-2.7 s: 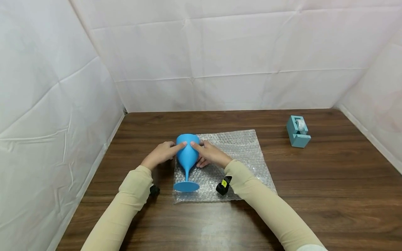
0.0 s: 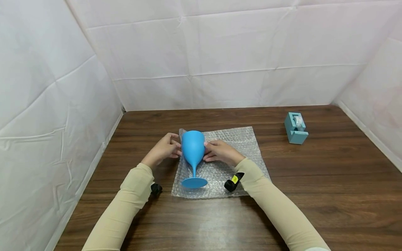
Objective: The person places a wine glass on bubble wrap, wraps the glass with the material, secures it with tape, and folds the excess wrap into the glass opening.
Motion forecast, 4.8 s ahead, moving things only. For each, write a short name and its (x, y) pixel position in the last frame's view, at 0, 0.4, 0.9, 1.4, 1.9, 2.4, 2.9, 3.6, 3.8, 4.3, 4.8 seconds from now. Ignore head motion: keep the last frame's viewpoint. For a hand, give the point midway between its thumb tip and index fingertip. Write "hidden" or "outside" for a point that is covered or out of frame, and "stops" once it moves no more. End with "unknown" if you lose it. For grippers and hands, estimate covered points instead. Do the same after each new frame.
blue plastic wine glass: (193, 153) (196, 154) (198, 154) (199, 154) (201, 153) (203, 153) (204, 153) (204, 153) (204, 153) (207, 153) (208, 153)
left hand: (181, 139) (185, 142) (186, 142) (187, 142) (190, 142) (192, 143) (193, 143) (193, 142) (193, 141) (194, 138) (198, 138)
right hand: (205, 145) (207, 145) (209, 145) (211, 145) (212, 146) (212, 146) (212, 145) (212, 143) (213, 144) (215, 144) (217, 145)

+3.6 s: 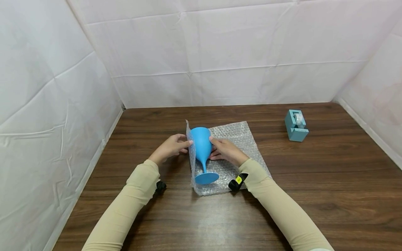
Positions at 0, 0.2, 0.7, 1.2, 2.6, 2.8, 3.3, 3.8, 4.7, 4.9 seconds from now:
left hand: (191, 139) (192, 138) (192, 135) (196, 134) (201, 132) (201, 132) (204, 132) (206, 131) stops
right hand: (211, 140) (211, 140) (213, 140) (216, 142) (217, 147) (217, 147) (219, 145) stops

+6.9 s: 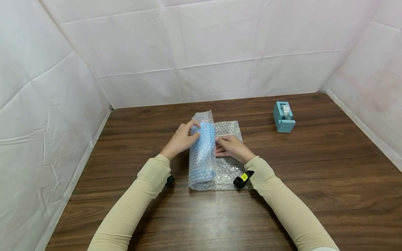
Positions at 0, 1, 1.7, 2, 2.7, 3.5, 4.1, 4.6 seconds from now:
blue plastic wine glass: (203, 146) (206, 146) (207, 146) (207, 146) (208, 146) (209, 146) (210, 145) (212, 145)
right hand: (215, 142) (220, 144) (222, 140) (220, 134) (218, 137) (219, 137) (221, 138) (225, 139)

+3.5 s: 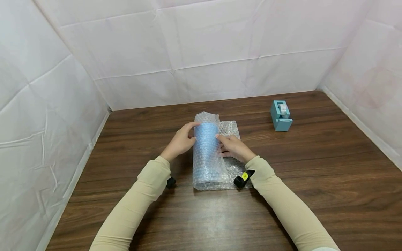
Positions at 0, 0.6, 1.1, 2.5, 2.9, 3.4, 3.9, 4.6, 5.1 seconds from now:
blue plastic wine glass: (207, 146) (208, 145) (210, 145) (213, 144) (213, 144) (215, 144) (216, 143) stops
clear bubble wrap sheet: (212, 152) (213, 152) (214, 151) (217, 150) (217, 150) (218, 149) stops
left hand: (200, 130) (201, 130) (202, 130) (205, 131) (205, 132) (207, 132) (210, 132) (211, 131) (213, 130)
right hand: (217, 137) (219, 137) (223, 138) (225, 140) (225, 139) (225, 140) (228, 141) (229, 137) (230, 136)

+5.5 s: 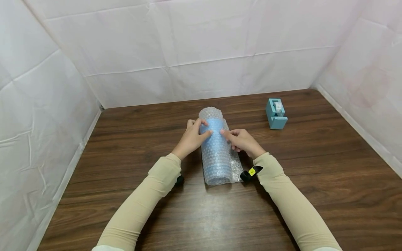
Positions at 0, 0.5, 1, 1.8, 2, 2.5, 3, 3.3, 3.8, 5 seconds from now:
blue plastic wine glass: (215, 142) (217, 141) (219, 141) (220, 141) (220, 141) (220, 141) (216, 141) (214, 140) (208, 140) (201, 141)
clear bubble wrap sheet: (217, 147) (219, 147) (220, 147) (222, 146) (221, 146) (221, 146) (218, 146) (216, 146) (209, 145) (201, 145)
left hand: (212, 128) (212, 127) (213, 127) (213, 127) (213, 128) (212, 128) (210, 126) (206, 126) (202, 125) (195, 127)
right hand: (224, 135) (227, 137) (230, 138) (231, 132) (231, 133) (230, 136) (229, 132) (229, 134) (221, 133) (204, 130)

